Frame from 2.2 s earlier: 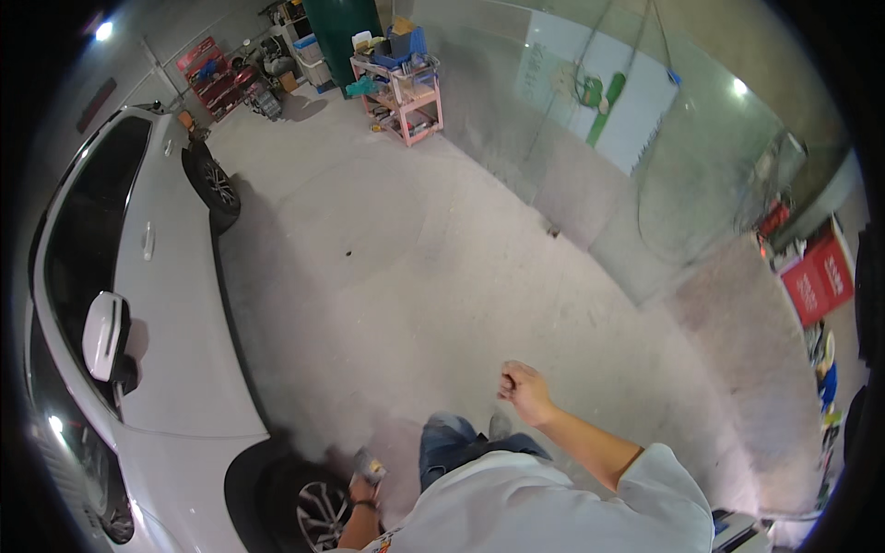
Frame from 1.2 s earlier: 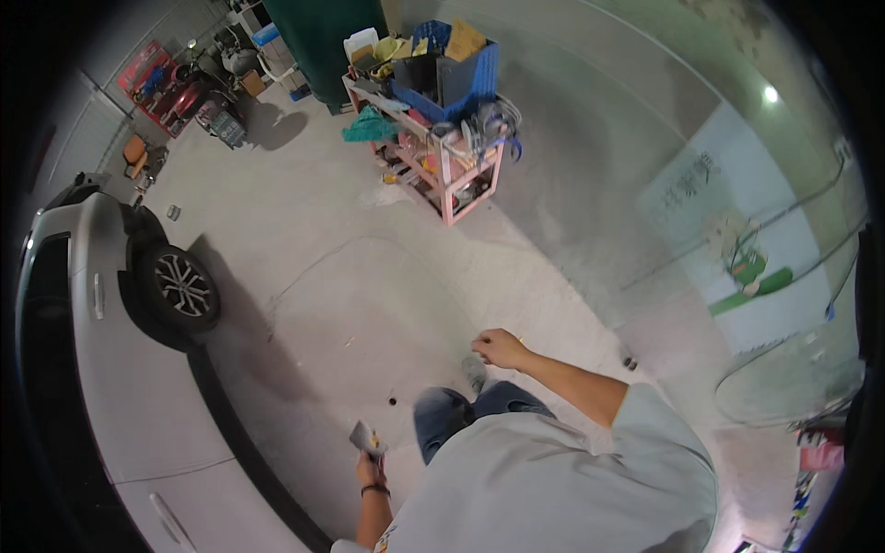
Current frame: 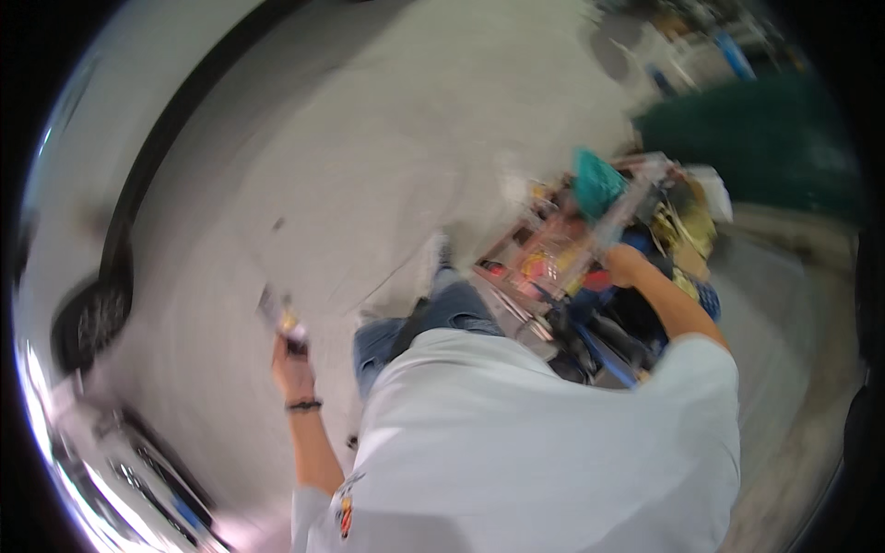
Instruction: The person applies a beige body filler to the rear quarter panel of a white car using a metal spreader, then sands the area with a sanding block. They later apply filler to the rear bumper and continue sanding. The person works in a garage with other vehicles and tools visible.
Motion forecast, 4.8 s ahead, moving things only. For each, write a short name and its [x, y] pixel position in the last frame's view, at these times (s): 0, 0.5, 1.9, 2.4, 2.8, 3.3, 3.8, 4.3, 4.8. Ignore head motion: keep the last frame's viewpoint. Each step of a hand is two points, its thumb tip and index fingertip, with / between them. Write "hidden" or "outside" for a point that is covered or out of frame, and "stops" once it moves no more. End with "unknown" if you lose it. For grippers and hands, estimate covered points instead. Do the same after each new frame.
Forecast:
dark steel plate with beige filler: [283, 318] [256, 458] [91, 429] [64, 399] [45, 364] [31, 350] hidden hidden hidden
greenish-gray metal spreader: [248, 310] [246, 467] [91, 435] [64, 404] [44, 368] hidden hidden hidden hidden
red plastic spreader: [597, 279] [284, 385] [88, 423] [65, 394] [42, 359] hidden hidden hidden hidden
left hand: [277, 336]/[283, 324] [258, 468]/[258, 458] [92, 433]/[92, 428] [65, 402]/[65, 401] [45, 368]/[46, 367] [32, 353]/[32, 351] unknown
right hand: [610, 271]/[604, 269] [300, 396]/[279, 378] [86, 415]/[84, 423] [63, 388]/[63, 393] [43, 357]/[41, 359] unknown

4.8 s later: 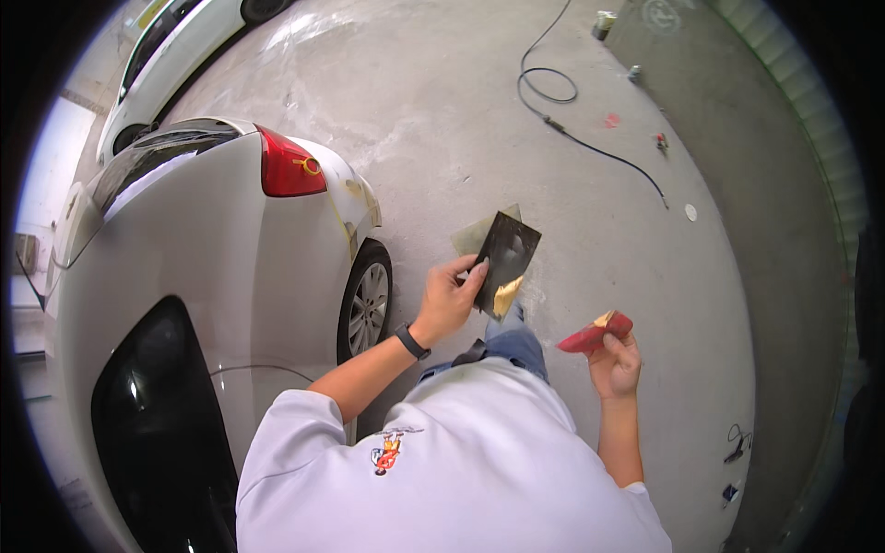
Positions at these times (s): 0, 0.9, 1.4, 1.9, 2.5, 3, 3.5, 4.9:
dark steel plate with beige filler: [505, 264] [307, 31] [226, 92] [189, 127] [189, 150] [183, 147] [189, 137] [180, 137]
greenish-gray metal spreader: [476, 234] [290, 39] [222, 93] [182, 136] [184, 159] [182, 160] [187, 153] [176, 148]
red plastic spreader: [595, 333] [382, 4] [250, 32] [202, 72] [190, 143] [189, 180] stops
left hand: [486, 262]/[492, 262] [296, 36]/[305, 42] [218, 95]/[226, 98] [186, 130]/[187, 133] [185, 152]/[185, 154] [175, 149]/[182, 151] [176, 147]/[181, 148] [171, 145]/[173, 146]
right hand: [610, 334]/[609, 313] outside [248, 30]/[246, 35] [199, 73]/[199, 77] [189, 143]/[190, 146] [190, 180]/[187, 182] stops

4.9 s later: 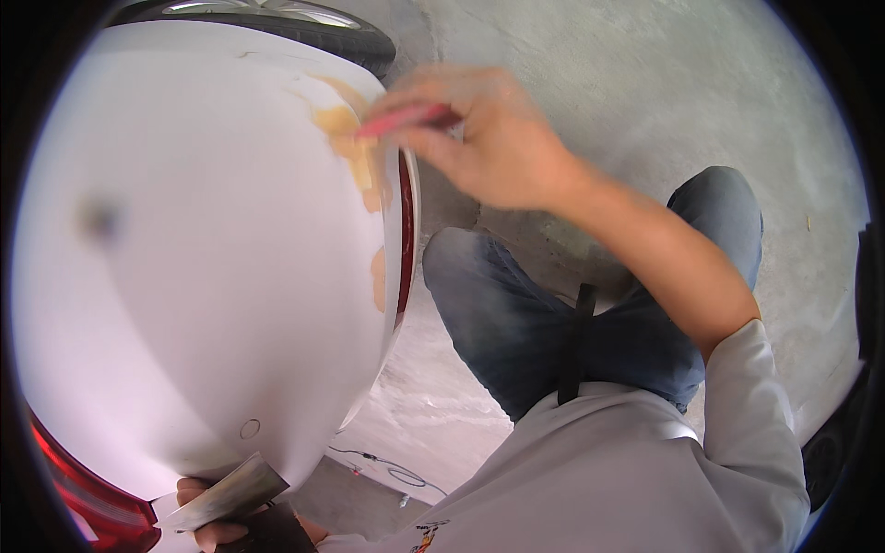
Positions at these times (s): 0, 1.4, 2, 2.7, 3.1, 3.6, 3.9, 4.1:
dark steel plate with beige filler: [270, 534] [271, 533] [260, 536] [260, 541] stops
greenish-gray metal spreader: [228, 495] [225, 508] [229, 520] [229, 524] [229, 531] [212, 504] [209, 508] [209, 513]
red plastic spreader: [407, 120] [303, 65] [393, 215] [336, 69] [376, 179] [424, 60] [326, 5] [366, 42]
left hand: [219, 521]/[217, 509] [223, 524]/[227, 525] [222, 523]/[227, 525] [217, 534]/[224, 538] [213, 539]/[207, 533] [218, 533]/[204, 525] [211, 540]/[203, 531] [210, 542]/[202, 534]
right hand: [410, 155]/[372, 145] [345, 60]/[296, 65] [422, 212]/[385, 203] [370, 56]/[315, 60] [415, 164]/[370, 154] [409, 83]/[387, 72] [329, 30]/[301, 33] [369, 54]/[341, 53]

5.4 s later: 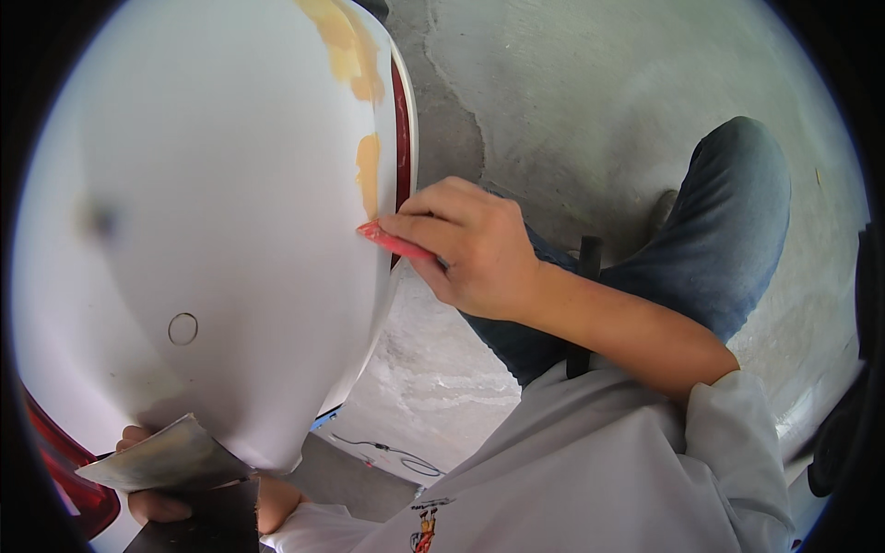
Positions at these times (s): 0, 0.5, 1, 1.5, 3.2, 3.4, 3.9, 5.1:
dark steel plate with beige filler: [205, 521] [202, 519] [200, 519] [191, 523] [176, 493] [180, 491] [185, 498] [207, 502]
greenish-gray metal spreader: [169, 460] [162, 463] [166, 450] [161, 447] [158, 430] [163, 433] [163, 439] [176, 454]
red plastic spreader: [396, 242] [389, 232] [387, 134] [404, 240] [361, 189] [431, 77] [341, 5] [380, 71]
left hand: [172, 489]/[169, 471] [178, 480]/[164, 461] [164, 472]/[135, 463] [171, 496]/[127, 467] [152, 497]/[151, 462] [157, 501]/[135, 462] [155, 505]/[172, 478] [157, 507]/[176, 486]
right hand: [401, 227]/[384, 207] [398, 226]/[380, 216] [398, 140]/[370, 132] [406, 230]/[390, 226] [371, 174]/[355, 162] [421, 85]/[414, 78] [343, 13]/[329, 12] [375, 69]/[355, 58]

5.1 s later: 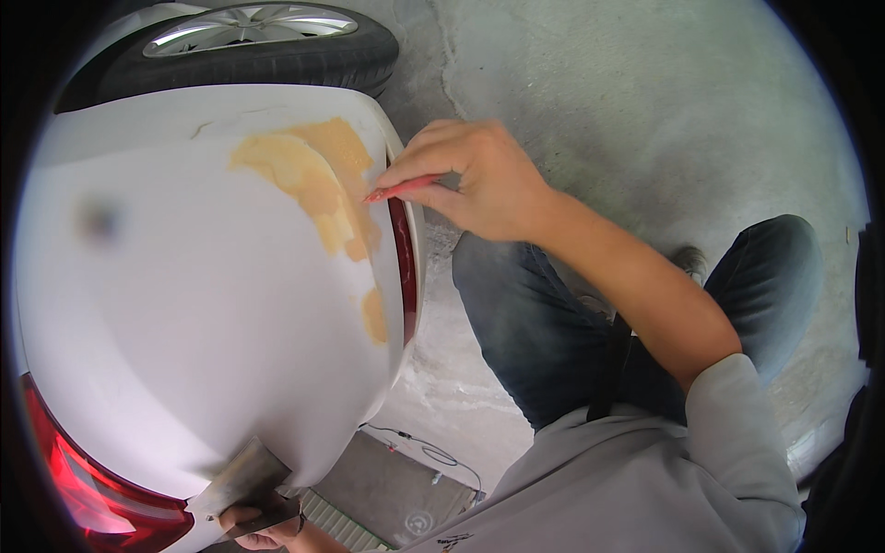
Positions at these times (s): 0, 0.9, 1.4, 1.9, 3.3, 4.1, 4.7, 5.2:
dark steel plate with beige filler: [268, 516] [272, 515] [279, 525] [305, 503] outside outside outside [349, 538]
greenish-gray metal spreader: [242, 481] [245, 480] [250, 487] [283, 461] hidden hidden hidden hidden
red plastic spreader: [402, 187] [406, 141] [387, 127] [495, 78] outside outside outside [349, 544]
left hand: [231, 525]/[241, 503] [238, 529]/[243, 504] [235, 534]/[243, 510] [277, 507]/[275, 482] outside outside outside [355, 542]/[358, 543]
right hand: [397, 181]/[375, 172] [399, 154]/[375, 149] [396, 135]/[365, 132] [476, 107]/[463, 96] outside outside outside [349, 545]/[347, 542]

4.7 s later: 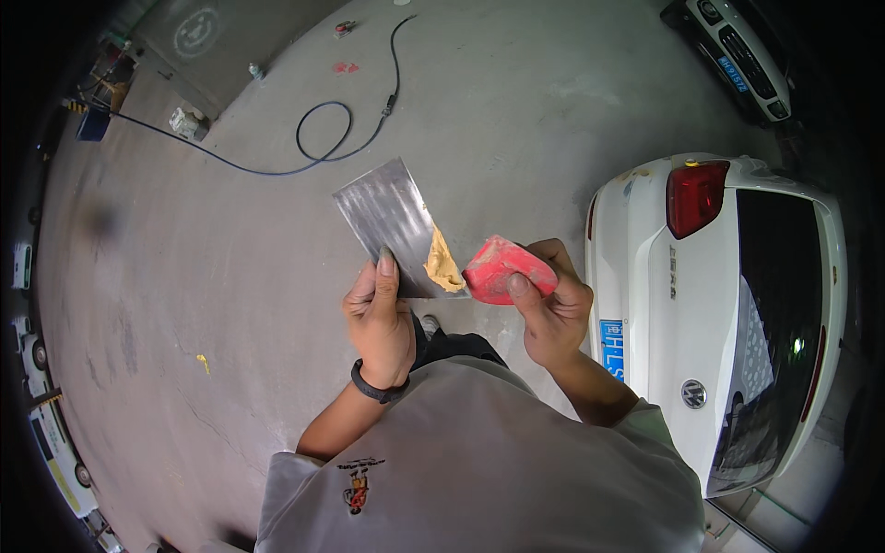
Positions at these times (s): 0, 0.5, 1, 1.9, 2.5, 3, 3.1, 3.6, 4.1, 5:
dark steel plate with beige filler: [400, 232] [443, 27] outside outside [305, 40] [356, 89] [352, 90] [342, 94] [349, 95] [232, 22]
greenish-gray metal spreader: hidden hidden [342, 88] [342, 88] [342, 88] [342, 88] [342, 88] [343, 91] [338, 80] outside
red plastic spreader: [507, 271] [486, 76] [486, 2] outside [300, 37] [358, 83] [354, 85] [340, 93] [337, 107] [213, 29]
left hand: [373, 261]/[399, 251] [426, 38]/[428, 59] outside outside [296, 48]/[305, 45] [352, 94]/[357, 90] [347, 94]/[352, 91] [339, 98]/[343, 94] [349, 100]/[350, 98] [221, 27]/[228, 29]
right hand: [499, 286]/[493, 265] [487, 79]/[487, 68] [496, 0]/outside outside [306, 31]/[305, 42] [358, 91]/[359, 86] [356, 94]/[355, 87] [353, 95]/[353, 82] [345, 77]/[348, 76] outside/[254, 3]

